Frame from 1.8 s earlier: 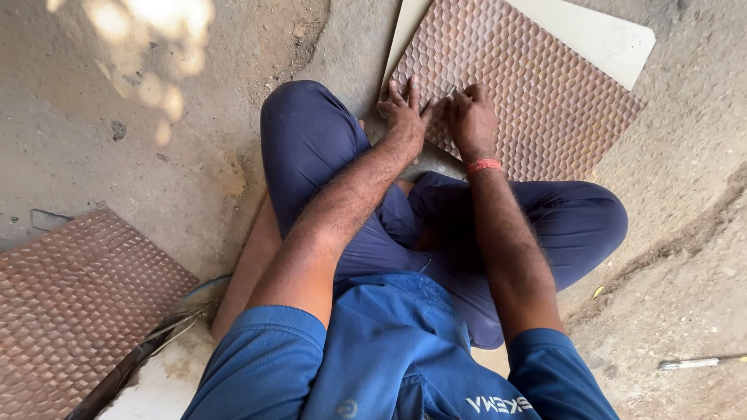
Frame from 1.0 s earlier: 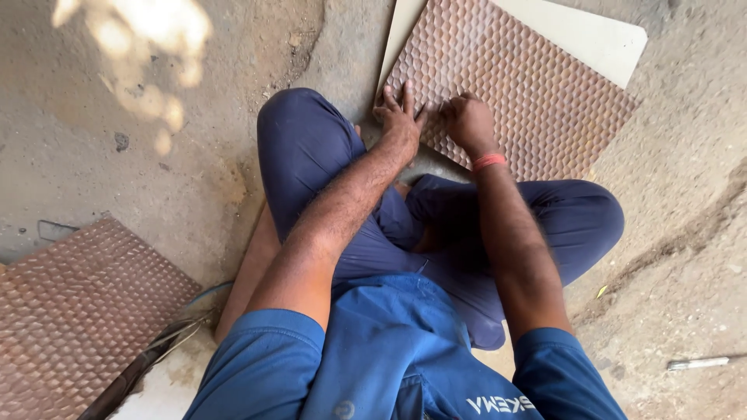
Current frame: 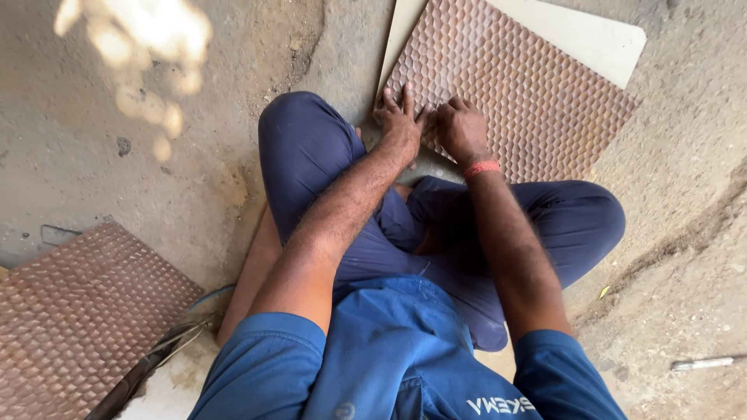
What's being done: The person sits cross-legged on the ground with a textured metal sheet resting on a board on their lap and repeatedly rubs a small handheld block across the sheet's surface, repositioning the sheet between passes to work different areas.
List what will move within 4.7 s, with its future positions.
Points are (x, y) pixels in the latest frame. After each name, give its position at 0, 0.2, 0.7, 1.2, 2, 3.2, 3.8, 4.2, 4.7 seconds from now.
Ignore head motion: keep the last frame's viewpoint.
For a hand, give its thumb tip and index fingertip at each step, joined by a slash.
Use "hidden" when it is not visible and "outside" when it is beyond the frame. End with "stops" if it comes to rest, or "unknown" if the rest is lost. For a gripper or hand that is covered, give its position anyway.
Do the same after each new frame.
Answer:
small sanding block: (449, 104) (446, 100) (448, 105) (446, 106) (450, 100) (448, 95) (451, 93) (470, 88) (487, 100)
left hand: (408, 170)/(428, 103) (406, 167)/(428, 103) (401, 166)/(422, 102) (402, 163)/(420, 102) (399, 160)/(419, 101) (400, 164)/(420, 99) (399, 165)/(421, 97) (401, 164)/(424, 96) (418, 149)/(432, 93)
right hand: (438, 115)/(441, 113) (437, 110)/(442, 110) (439, 111)/(444, 111) (435, 114)/(442, 113) (438, 111)/(441, 114) (443, 104)/(446, 103) (441, 101)/(446, 101) (466, 101)/(462, 100) (482, 101)/(478, 107)

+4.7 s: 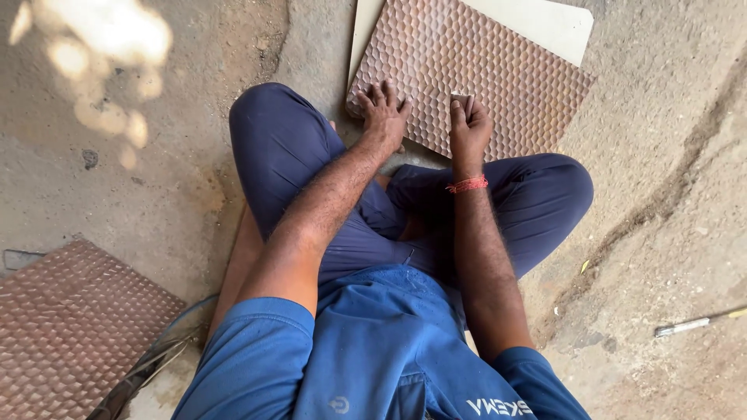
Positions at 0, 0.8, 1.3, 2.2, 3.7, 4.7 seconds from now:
small sanding block: (461, 100) (382, 105) (387, 102) (395, 83) hidden hidden
left hand: (399, 154)/(408, 98) (389, 100)/(392, 103) (393, 107)/(389, 107) (392, 108)/(392, 96) (387, 101)/(389, 94) (387, 98)/(384, 89)
right hand: (456, 102)/(453, 108) (436, 117)/(455, 93) (427, 137)/(459, 104) (425, 141)/(456, 105) (416, 140)/(447, 104) (414, 138)/(449, 102)

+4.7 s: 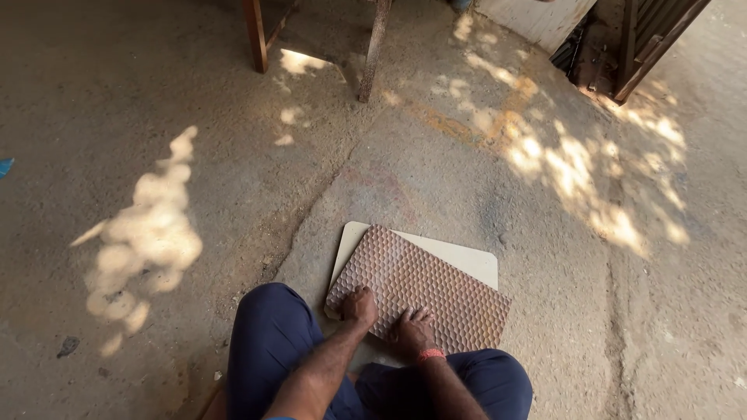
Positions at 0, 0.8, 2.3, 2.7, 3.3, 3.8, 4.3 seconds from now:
left hand: (368, 303)/(366, 298) (369, 299)/(368, 298) (375, 284)/(374, 285) (379, 294)/(375, 290) (371, 297)/(366, 289) (369, 304)/(364, 296) (359, 306)/(357, 302)
right hand: (388, 333)/(412, 308) (393, 330)/(411, 309) (394, 338)/(412, 317) (396, 340)/(417, 314) (385, 342)/(410, 310) (389, 341)/(406, 319) (383, 365)/(411, 327)

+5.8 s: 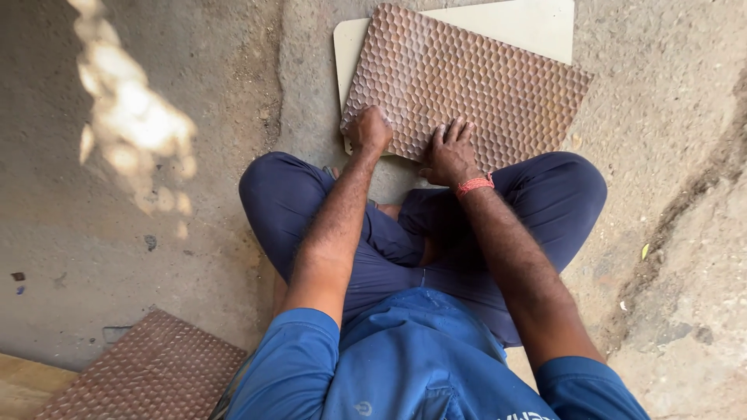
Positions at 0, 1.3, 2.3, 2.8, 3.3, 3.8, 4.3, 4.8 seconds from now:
small sanding block: (384, 117) hidden hidden (361, 110) (362, 109) (362, 107) stops
left hand: (384, 123)/(377, 118) (383, 128)/(375, 117) (368, 115)/(360, 110) (364, 119)/(355, 112) (364, 117)/(354, 113) (365, 114)/(355, 108) (367, 110)/(356, 103) (365, 104)/(353, 100)
right hand: (421, 178)/(442, 128) (419, 177)/(441, 127) (405, 171)/(425, 117) (404, 172)/(425, 120) (403, 171)/(424, 118) (405, 169)/(426, 117) (406, 165)/(427, 113) (405, 163)/(426, 110)

